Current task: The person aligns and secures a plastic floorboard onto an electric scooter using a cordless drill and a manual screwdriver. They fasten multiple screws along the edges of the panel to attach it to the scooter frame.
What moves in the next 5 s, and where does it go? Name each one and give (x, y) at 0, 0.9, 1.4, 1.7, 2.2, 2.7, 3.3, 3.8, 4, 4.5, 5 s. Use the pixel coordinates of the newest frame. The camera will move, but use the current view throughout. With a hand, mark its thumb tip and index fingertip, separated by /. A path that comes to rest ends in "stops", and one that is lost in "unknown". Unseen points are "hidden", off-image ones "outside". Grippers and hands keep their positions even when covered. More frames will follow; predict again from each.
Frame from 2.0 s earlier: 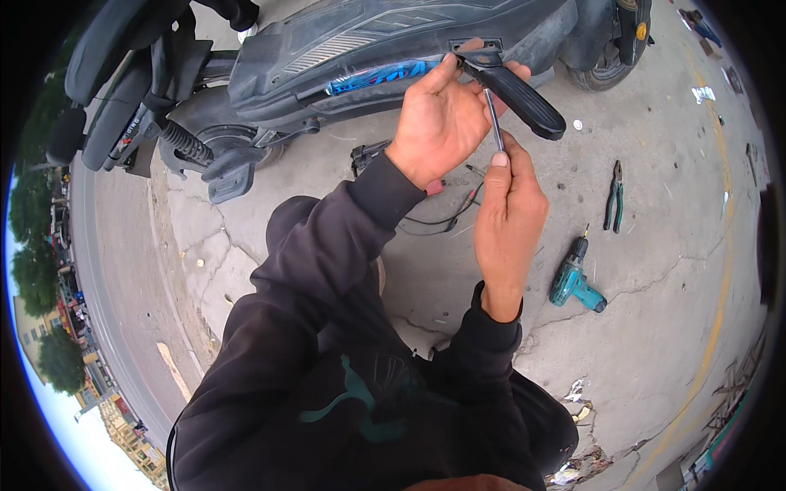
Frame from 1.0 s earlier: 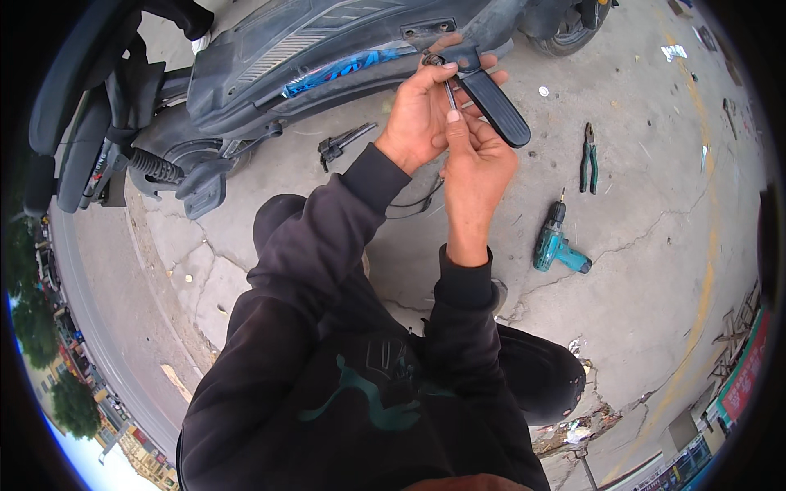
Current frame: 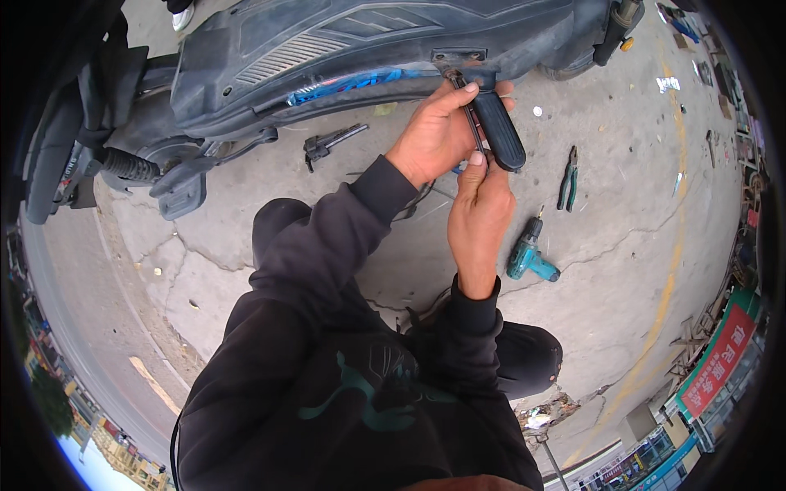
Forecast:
L-shaped metal hex key: (474, 126) (458, 121) (449, 122) (459, 127) stops
black ribbed folding foot peg: (497, 125) (486, 118) (482, 116) (482, 113) (486, 113) (485, 109) stops
left hand: (473, 85)/(488, 67) (467, 80)/(486, 77) (462, 76)/(481, 81) (456, 72)/(475, 72) (458, 72)/(476, 73) (457, 70)/(478, 70) stops
right hand: (476, 152)/(473, 159) (451, 148)/(460, 149) (456, 141)/(439, 155) (446, 150)/(454, 138) (495, 157)/(462, 161) (470, 165)/(454, 169) (461, 160)/(465, 180) (463, 164)/(478, 176) (479, 155)/(449, 170) (479, 163)/(481, 168) (451, 169)/(453, 178)

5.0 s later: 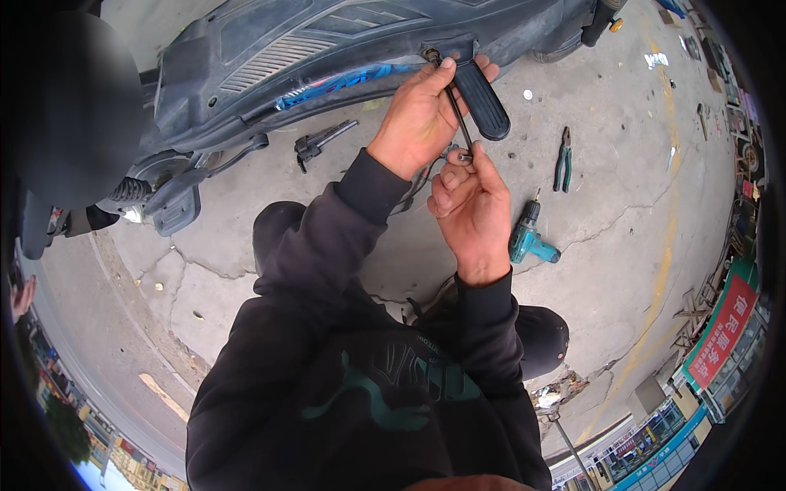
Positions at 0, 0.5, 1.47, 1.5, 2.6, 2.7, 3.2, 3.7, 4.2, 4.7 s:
right hand: (450, 165)/(452, 172) (469, 149)/(475, 154) (470, 153)/(493, 135) (470, 155)/(492, 138) (467, 157)/(457, 172) (471, 156)/(461, 164) (480, 147)/(462, 167) (458, 150)/(448, 161) (478, 143)/(462, 154) (494, 146)/(455, 147)

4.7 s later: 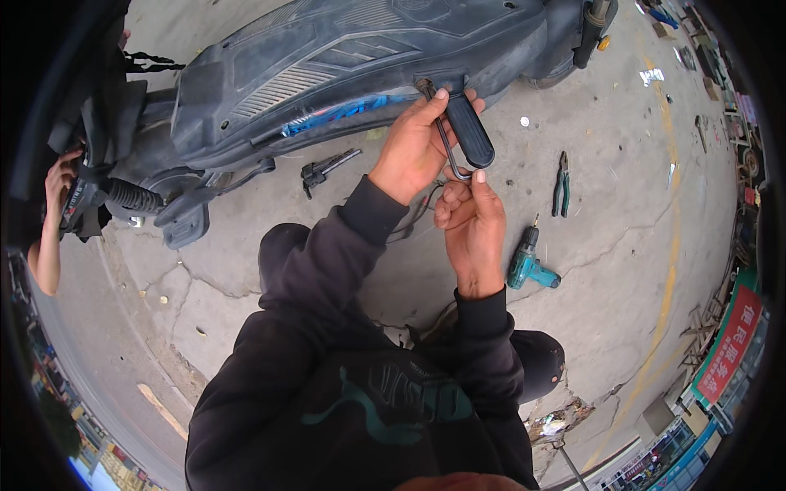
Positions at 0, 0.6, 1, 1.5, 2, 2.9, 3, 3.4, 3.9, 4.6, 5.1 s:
L-shaped metal hex key: (446, 144) (442, 142) (443, 143) (444, 142) (445, 145) (426, 138) (428, 140) (431, 140) (441, 151) (434, 138) (423, 131)
black ribbed folding foot peg: (468, 126) (467, 125) (465, 127) (464, 125) (465, 127) (416, 100) (412, 100) (408, 94) (416, 101) (414, 95) (416, 110)
left hand: (439, 90)/(459, 89) (440, 88)/(460, 87) (439, 90)/(459, 89) (435, 87)/(455, 88) (446, 90)/(465, 95) (422, 64)/(437, 74) (421, 62)/(435, 72) (414, 61)/(431, 75) (420, 63)/(438, 74) (418, 60)/(435, 73) (414, 67)/(429, 81)
right hand: (483, 171)/(446, 173) (444, 180)/(462, 190) (453, 180)/(448, 185) (451, 173)/(461, 184) (479, 171)/(443, 177) (424, 171)/(436, 188) (423, 171)/(431, 188) (427, 158)/(396, 172) (418, 171)/(439, 184) (446, 150)/(426, 174) (436, 153)/(415, 174)

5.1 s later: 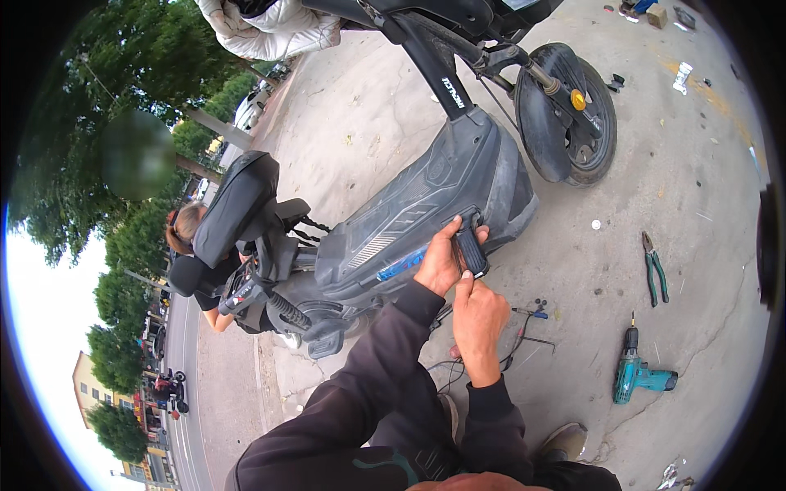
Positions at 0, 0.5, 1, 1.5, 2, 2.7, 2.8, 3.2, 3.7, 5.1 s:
L-shaped metal hex key: (459, 260) (462, 259) (443, 267) (464, 258) (469, 258) (472, 258) (474, 258) (472, 257) (461, 258) (470, 268)
black ribbed folding foot peg: (472, 249) (474, 244) (477, 240) (484, 244) (497, 244) (498, 246) (496, 246) (496, 245) (494, 245) (490, 246)
left hand: (457, 217)/(476, 224) (460, 214)/(478, 219) (451, 217)/(478, 214) (456, 232)/(475, 224) (470, 231)/(487, 221) (470, 224)/(492, 220) (470, 223)/(492, 221) (472, 221)/(495, 221) (469, 221)/(494, 220) (474, 225)/(493, 222)
right hand: (469, 274)/(467, 296) (475, 270)/(475, 289) (475, 282)/(476, 287) (471, 276)/(476, 270) (479, 274)/(484, 271) (483, 287)/(483, 272) (486, 292)/(484, 273) (487, 294)/(483, 272) (467, 286)/(474, 276) (480, 299)/(482, 284)

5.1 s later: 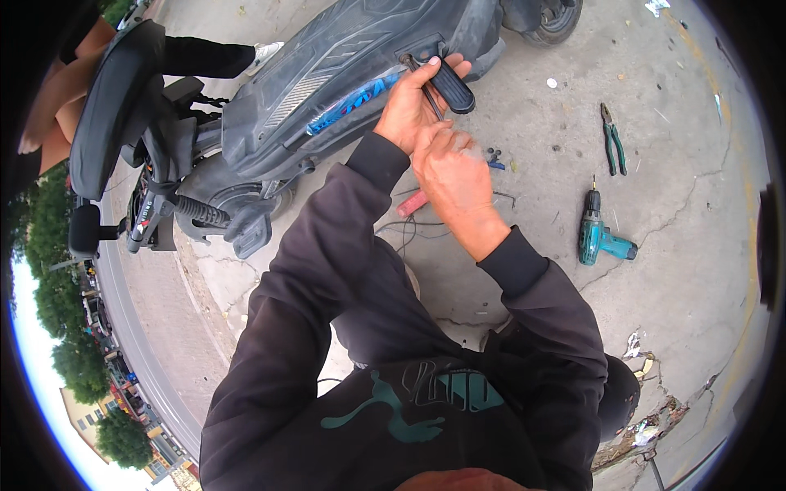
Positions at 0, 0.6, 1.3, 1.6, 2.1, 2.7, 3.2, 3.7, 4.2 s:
L-shaped metal hex key: (434, 107) (432, 98) (424, 98) (422, 92) (429, 93) (425, 90) (463, 85) (600, 136) (564, 172)
black ribbed folding foot peg: (451, 85) (450, 84) (434, 80) (435, 77) (447, 80) (439, 77) (448, 69) (450, 86) (450, 86)
left hand: (435, 58)/(455, 59) (434, 58)/(454, 53) (413, 47)/(432, 52) (414, 46)/(432, 53) (417, 45)/(442, 52) (407, 44)/(425, 49) (416, 46)/(438, 51) (465, 126)/(470, 134) (549, 147)/(544, 140)
right hand: (449, 144)/(453, 126) (439, 124)/(448, 125) (413, 114)/(429, 131) (416, 109)/(431, 126) (419, 103)/(432, 127) (425, 115)/(432, 124) (455, 100)/(466, 121) (608, 155)/(598, 158) (554, 183)/(546, 182)

